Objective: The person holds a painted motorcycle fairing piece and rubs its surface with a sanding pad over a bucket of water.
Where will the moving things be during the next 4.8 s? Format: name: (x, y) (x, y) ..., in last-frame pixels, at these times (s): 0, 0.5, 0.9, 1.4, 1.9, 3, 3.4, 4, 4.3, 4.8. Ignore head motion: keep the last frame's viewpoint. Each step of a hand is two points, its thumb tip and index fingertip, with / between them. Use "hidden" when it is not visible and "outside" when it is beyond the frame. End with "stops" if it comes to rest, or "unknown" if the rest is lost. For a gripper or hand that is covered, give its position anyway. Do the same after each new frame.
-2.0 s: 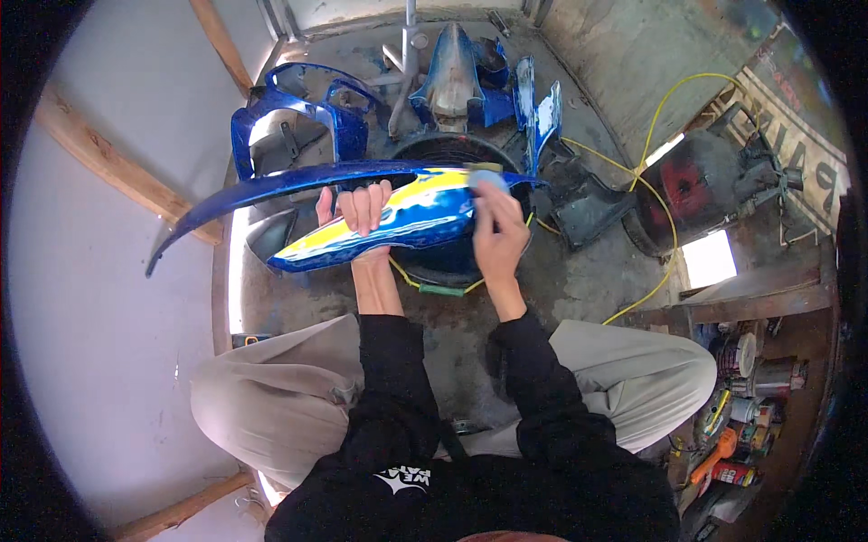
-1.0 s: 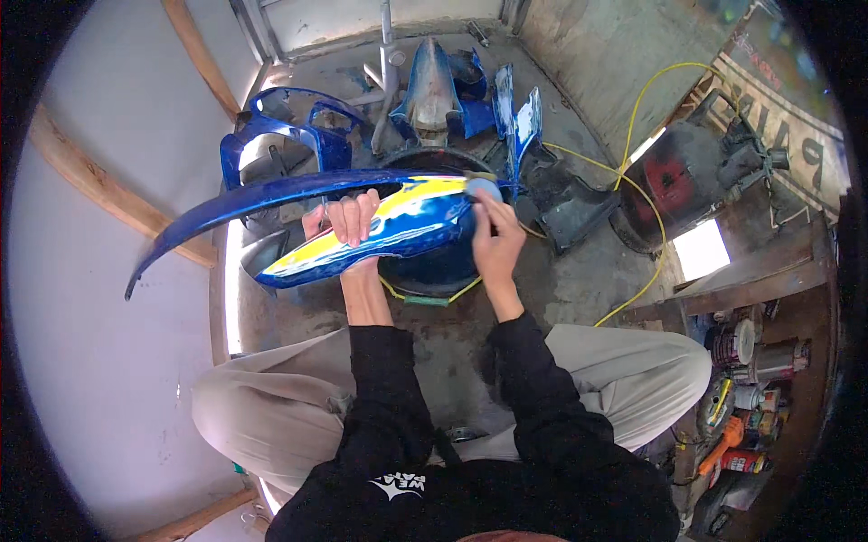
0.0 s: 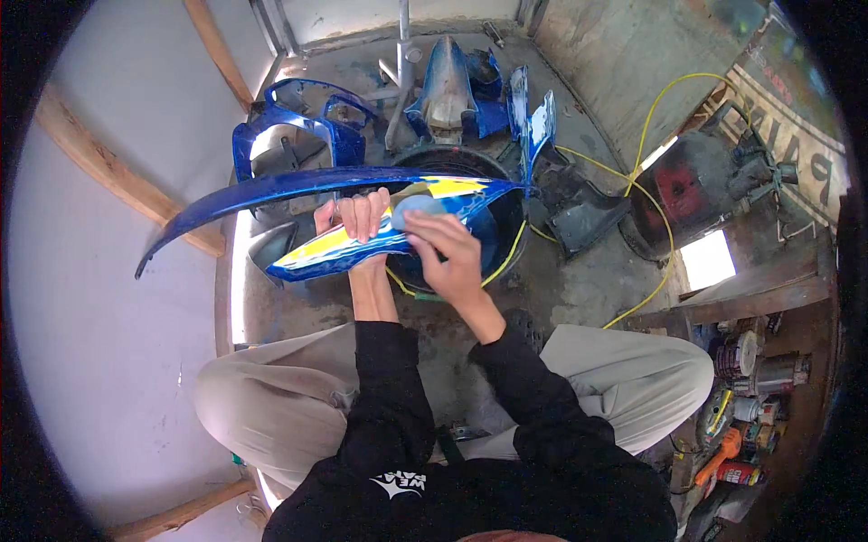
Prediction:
round grey-blue sanding pad: (416, 211) (470, 184) (449, 193) (486, 182) (406, 218) (427, 209) (430, 213) (475, 188) (433, 210) (474, 190)
left hand: (328, 196)/(350, 233) (324, 198)/(348, 235) (323, 200)/(347, 235) (321, 200)/(344, 233) (317, 205)/(341, 235) stops
right hand: (433, 221)/(427, 219) (477, 200)/(471, 194) (463, 207)/(454, 204) (477, 197)/(471, 198) (431, 219)/(423, 219) (440, 214)/(435, 214) (445, 218)/(442, 217) (475, 193)/(471, 194) (456, 204)/(452, 205) (476, 191)/(472, 192)

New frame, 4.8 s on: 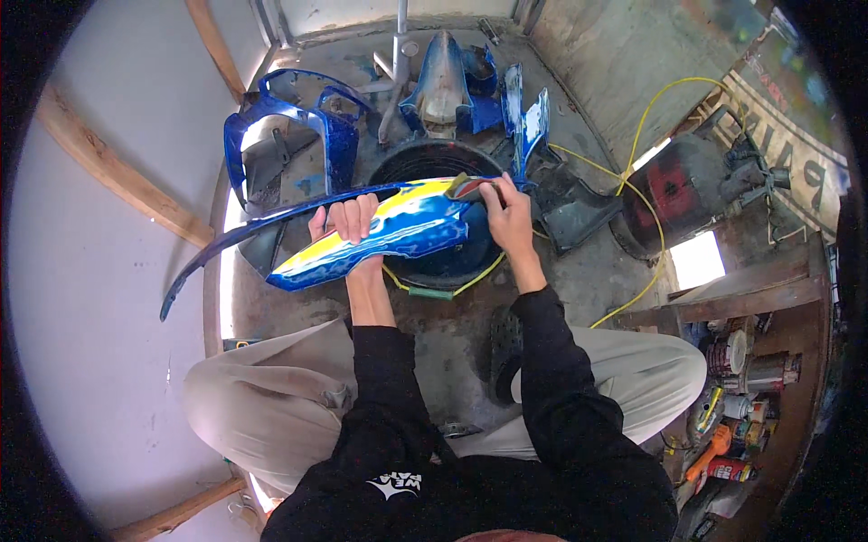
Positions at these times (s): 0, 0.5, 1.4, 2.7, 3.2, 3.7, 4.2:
round grey-blue sanding pad: (468, 187) (420, 212) (398, 222) (464, 197) (447, 187) (402, 215) (439, 194)
right hand: (470, 188)/(466, 189) (440, 210)/(439, 210) (430, 217)/(427, 216) (471, 198)/(467, 199) (459, 212)/(450, 204) (425, 226)/(417, 219) (455, 208)/(448, 202)

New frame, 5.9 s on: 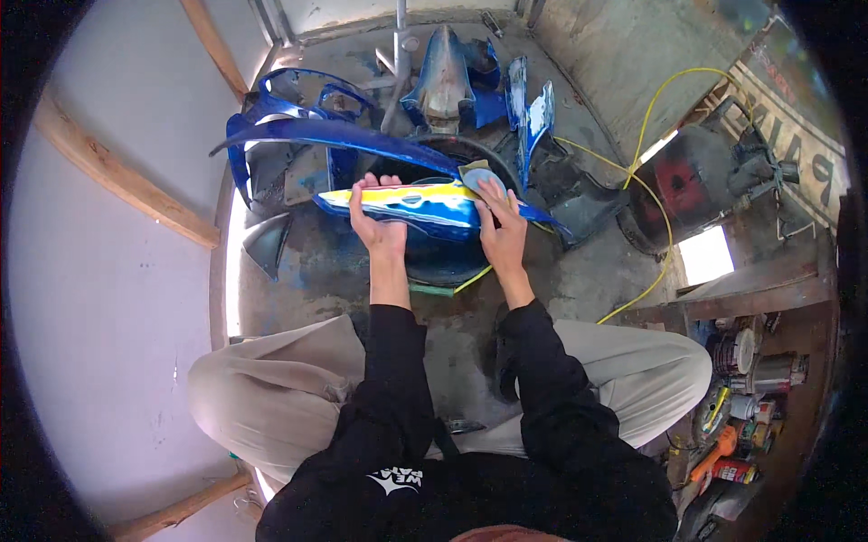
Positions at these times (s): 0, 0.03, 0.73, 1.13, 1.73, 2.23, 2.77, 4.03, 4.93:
round grey-blue sanding pad: (481, 180) (482, 182) (474, 167) (464, 173) (494, 174) (395, 207) (484, 172) (486, 179) (486, 183)
left hand: (353, 184)/(363, 183) (352, 183)/(363, 180) (328, 188)/(344, 201) (311, 209)/(338, 210) (328, 214)/(341, 217) (327, 214)/(337, 218) (330, 211)/(340, 215) stops
right hand: (479, 202)/(477, 186) (479, 201)/(477, 186) (479, 188)/(476, 172) (459, 200)/(457, 184) (478, 198)/(476, 184) (426, 219)/(417, 208) (490, 191)/(488, 172) (489, 211)/(485, 179) (475, 205)/(476, 178)

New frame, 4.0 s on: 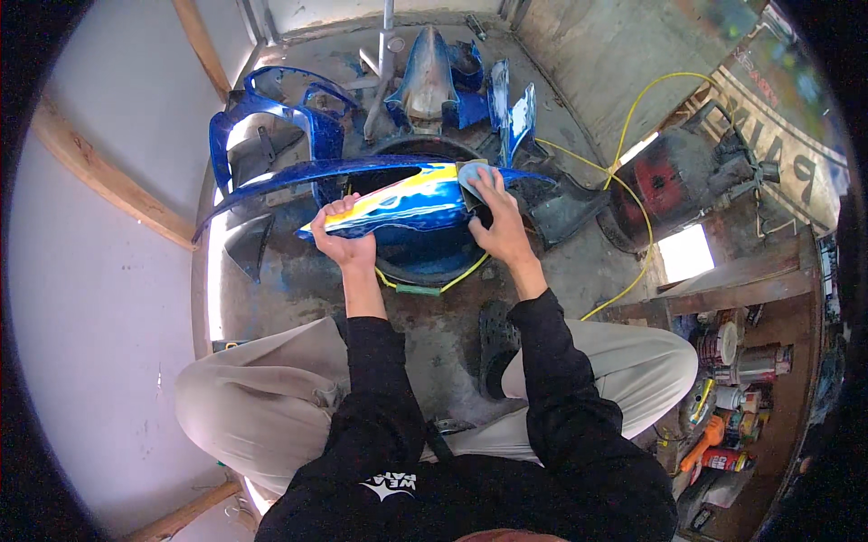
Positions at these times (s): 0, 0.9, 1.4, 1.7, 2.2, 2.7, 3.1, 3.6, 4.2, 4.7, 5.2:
blue and yellow painted motorcycle fairing: (387, 198) (384, 197) (381, 198) (385, 197) (383, 196) (381, 191) (380, 191) (377, 195) stops
round grey-blue sanding pad: (475, 178) (474, 181) (482, 180) (450, 183) (493, 184) (476, 165) (430, 188) (411, 195) (394, 204) (387, 207) (400, 201)
right hand: (477, 209)/(474, 177) (463, 203)/(465, 176) (478, 189)/(487, 166) (443, 208)/(443, 184) (482, 201)/(488, 179) (470, 180)/(475, 160) (431, 211)/(426, 185) (423, 213)/(416, 186) (410, 222)/(399, 194) (407, 223)/(396, 193) (417, 217)/(407, 190)

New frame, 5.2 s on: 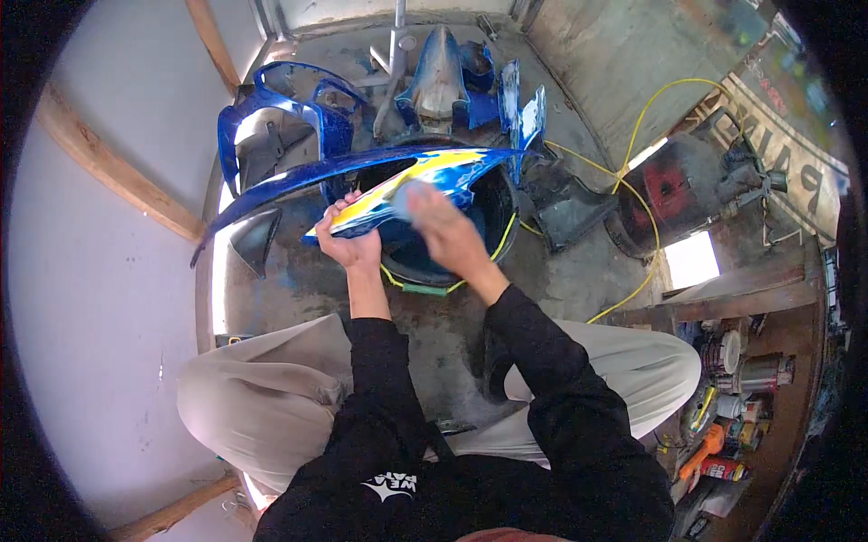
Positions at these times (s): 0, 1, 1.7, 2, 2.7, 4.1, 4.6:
round grey-blue sanding pad: (411, 198) (411, 200) (495, 161) (400, 192) (463, 162) (439, 175) (398, 195)
left hand: (325, 212)/(337, 210) (325, 211)/(336, 211) (335, 207)/(347, 206) (332, 207)/(342, 206) (297, 227)/(332, 208) (308, 225)/(334, 216) (304, 227)/(329, 212)
right hand: (428, 215)/(419, 188) (433, 213)/(421, 186) (478, 173)/(483, 150) (417, 213)/(406, 185) (459, 183)/(461, 159) (449, 199)/(447, 172) (411, 220)/(405, 189)

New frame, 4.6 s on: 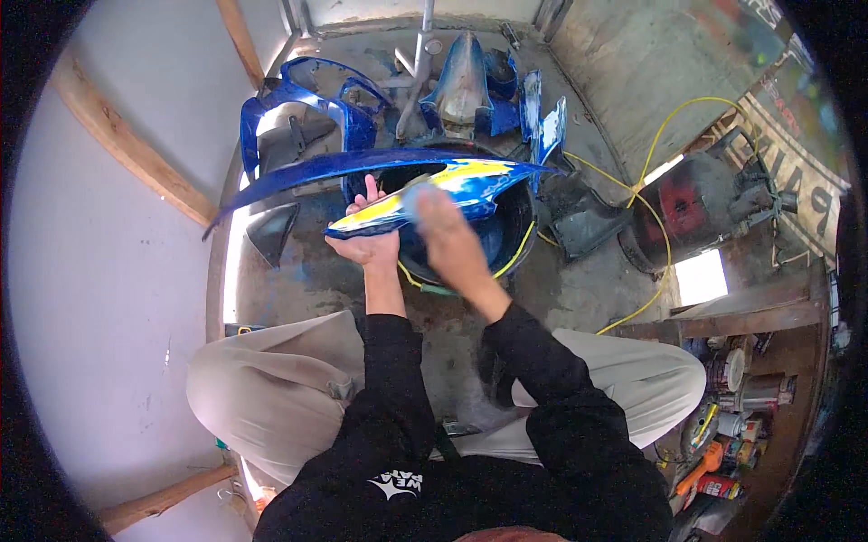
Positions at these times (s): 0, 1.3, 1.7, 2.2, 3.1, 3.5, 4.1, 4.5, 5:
round grey-blue sanding pad: (418, 198) (450, 201) (461, 197) (462, 190) (488, 177) (486, 176) (437, 204) (443, 192) (429, 194)
left hand: (323, 224)/(348, 211) (333, 215)/(361, 212) (331, 217)/(361, 213) (335, 217)/(360, 212) (339, 217)/(363, 215) (342, 213)/(362, 213) (334, 214)/(358, 222) stops
right hand: (429, 223)/(425, 192) (455, 219)/(458, 192) (459, 210)/(471, 191) (461, 206)/(469, 186) (476, 189)/(485, 175) (473, 188)/(481, 174) (440, 218)/(448, 194) (438, 209)/(447, 189) (428, 212)/(441, 186)

